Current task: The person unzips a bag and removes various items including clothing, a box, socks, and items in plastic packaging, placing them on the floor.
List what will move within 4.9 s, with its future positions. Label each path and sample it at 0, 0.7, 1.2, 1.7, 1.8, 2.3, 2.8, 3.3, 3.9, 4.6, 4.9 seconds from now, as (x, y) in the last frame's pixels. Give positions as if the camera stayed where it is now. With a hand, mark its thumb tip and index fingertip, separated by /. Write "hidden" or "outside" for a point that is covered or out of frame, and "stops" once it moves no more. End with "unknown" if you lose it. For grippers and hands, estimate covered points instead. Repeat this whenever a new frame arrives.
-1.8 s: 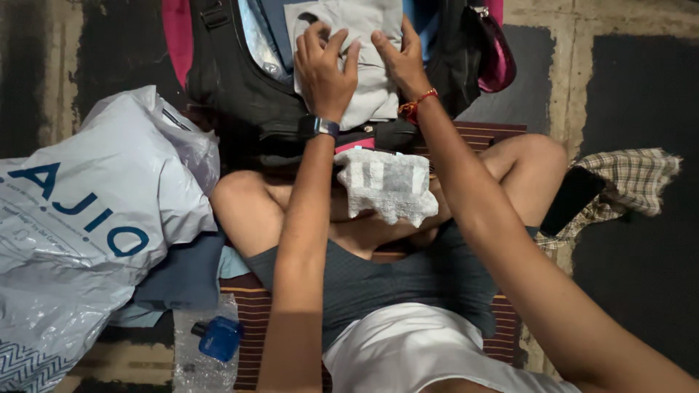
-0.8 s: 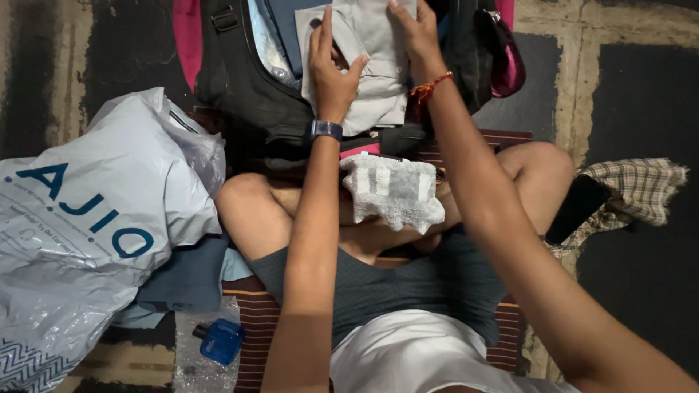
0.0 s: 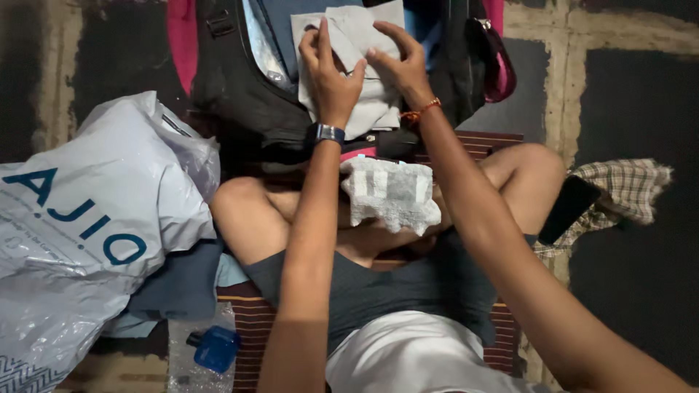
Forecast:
folded light grey shirt: (355, 68) (361, 55) (321, 86) (182, 185) (154, 199) (142, 186) (157, 184) stops
folded blue jeans: (280, 27) (280, 27) (280, 27) (280, 27) (280, 27) (280, 27) (280, 27) (349, 45) (350, 36) (355, 25) (337, 20)
left hand: (361, 59)/(321, 16) (338, 40)/(287, 14) (278, 104)/(261, 67) (153, 219)/(117, 196) (124, 223)/(74, 214) (159, 186)/(106, 183) (324, 59)/(301, 25) (341, 84)/(315, 28) (334, 56)/(319, 39) (337, 41)/(338, 24) (331, 45)/(336, 31)
right hand: (371, 51)/(378, 23) (382, 26)/outside (322, 63)/(325, 11) (191, 223)/(134, 168) (179, 226)/(125, 178) (216, 215)/(178, 179) (346, 92)/(342, 55) (362, 63)/(366, 45) (400, 37)/(373, 38) (392, 46)/(377, 49) (393, 51)/(386, 48)

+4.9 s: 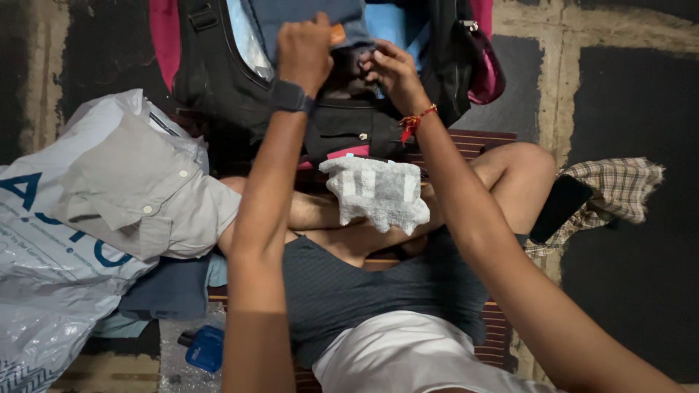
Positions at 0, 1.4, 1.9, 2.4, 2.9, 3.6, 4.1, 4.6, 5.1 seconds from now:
folded blue jeans: (322, 20) (326, 66) stops
left hand: (317, 45)/(322, 31) (272, 55)/(265, 44) (272, 60)/(266, 47) (263, 48)/(263, 46) (248, 34)/(254, 63) (250, 32)/(255, 64) (249, 33)/(257, 67) (248, 33)/(254, 67) (279, 59)/(269, 55)
right hand: (380, 51)/(373, 47) (398, 43)/(402, 32) (391, 52)/(398, 38) (376, 70)/(412, 17) (382, 68)/(383, 46) (384, 67)/(381, 54) (380, 69)/(382, 45) stops

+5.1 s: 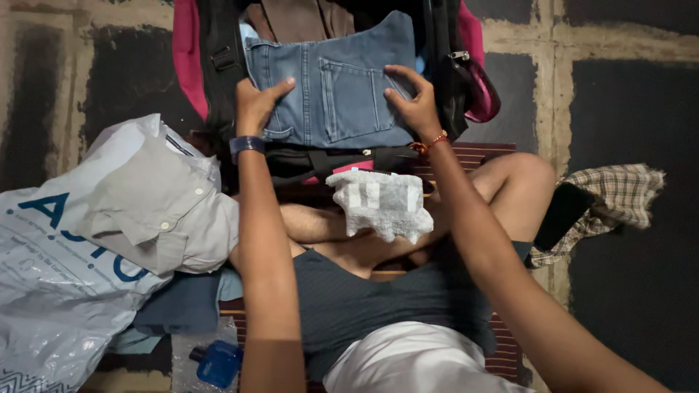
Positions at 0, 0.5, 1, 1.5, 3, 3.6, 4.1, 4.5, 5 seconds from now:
folded blue jeans: (333, 87) (301, 101) (98, 258) (108, 252) (130, 217) stops
brown drawstring garment: (300, 21) (300, 21) (300, 21) (300, 21) (338, 73) (347, 75) (358, 57) (343, 80) (353, 91)
left hand: (288, 82)/(278, 78) (201, 131)/(191, 120) (32, 301)/outside (84, 257)/(16, 277) (323, 107)/(331, 86) (318, 80)/(317, 92) (319, 64)/(314, 52) (301, 54)/(302, 56) (345, 98)/(295, 45)
right hand: (385, 92)/(387, 70) (375, 71)/(378, 40) (161, 173)/(125, 123) (196, 207)/(130, 183) (347, 70)/(349, 73) (342, 81)/(347, 60) (352, 62)/(364, 27) (345, 64)/(356, 30) (351, 88)/(353, 73)

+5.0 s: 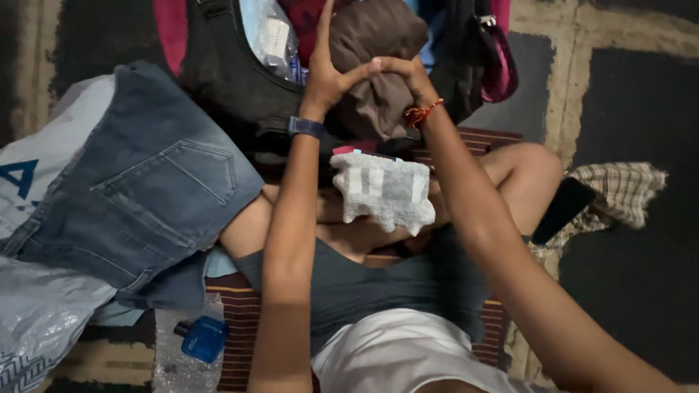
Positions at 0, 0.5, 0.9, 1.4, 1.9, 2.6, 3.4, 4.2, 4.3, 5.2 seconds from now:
brown drawstring garment: (375, 63) (368, 73) (369, 78) (371, 75) (369, 69) (356, 52) (345, 51) (398, 30) (404, 30) (293, 99)
left hand: (377, 70)/(329, 5) (363, 77)/(338, 44) (355, 71)/(340, 56) (355, 68)/(327, 36) (355, 80)/(328, 30) (351, 77)/(318, 44) (323, 65)/(328, 67) (320, 57)/(318, 49) (323, 59)/(317, 49) (269, 109)/(236, 84)
right hand: (380, 60)/(381, 43) (384, 60)/(381, 41) (373, 76)/(377, 44) (385, 63)/(389, 41) (389, 57)/(395, 34) (363, 77)/(379, 41) (360, 83)/(389, 29) (404, 65)/(414, 40) (403, 61)/(409, 38) (363, 83)/(353, 47)

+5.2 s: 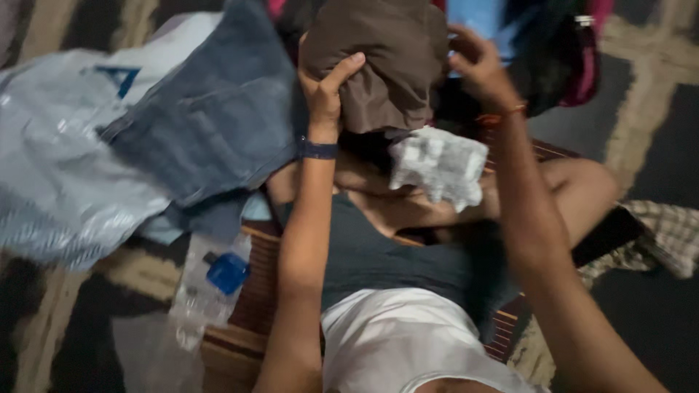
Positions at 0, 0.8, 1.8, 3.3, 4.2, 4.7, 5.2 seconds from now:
brown drawstring garment: (377, 60) (323, 170) (373, 159) stops
red Adidas garment: outside outside (430, 26) (455, 31) (456, 35) (448, 59) (458, 54)
left hand: (358, 60)/(334, 30) (307, 148)/(272, 118) (420, 48)/(414, 28) (411, 42)/(411, 13) (415, 37)/(396, 10) (394, 50)/(401, 47) (419, 49)/(411, 30)
right hand: (446, 63)/(443, 29) (388, 133)/(382, 95) (443, 103)/(448, 98) (491, 43)/(482, 41) (489, 47)/(485, 25) (489, 69)/(496, 59) (515, 46)/(508, 53)

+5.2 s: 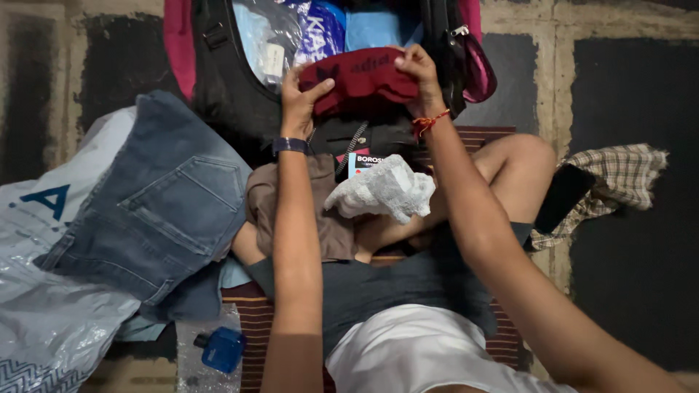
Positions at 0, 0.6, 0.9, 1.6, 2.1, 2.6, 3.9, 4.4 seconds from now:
red Adidas garment: (358, 83) (302, 142) (331, 274) stops
clear plastic packet with white tag: (268, 42) (268, 42) (268, 42) (274, 25) (309, 33) (357, 61) (348, 71) (333, 80)
left hand: (329, 83)/(316, 69) (259, 158)/(239, 128) (219, 194)/(205, 179) (289, 64)/(273, 41) (310, 66)/(304, 45) (343, 67)/(327, 47) (269, 53)/(274, 46) (231, 58)/(247, 55)
right hand: (411, 53)/(409, 59) (353, 86)/(349, 50) (333, 141)/(332, 131) (379, 81)/(375, 83) (386, 69)/(376, 76) (392, 76)/(399, 55) (434, 48)/(409, 38) (448, 39)/(426, 47)

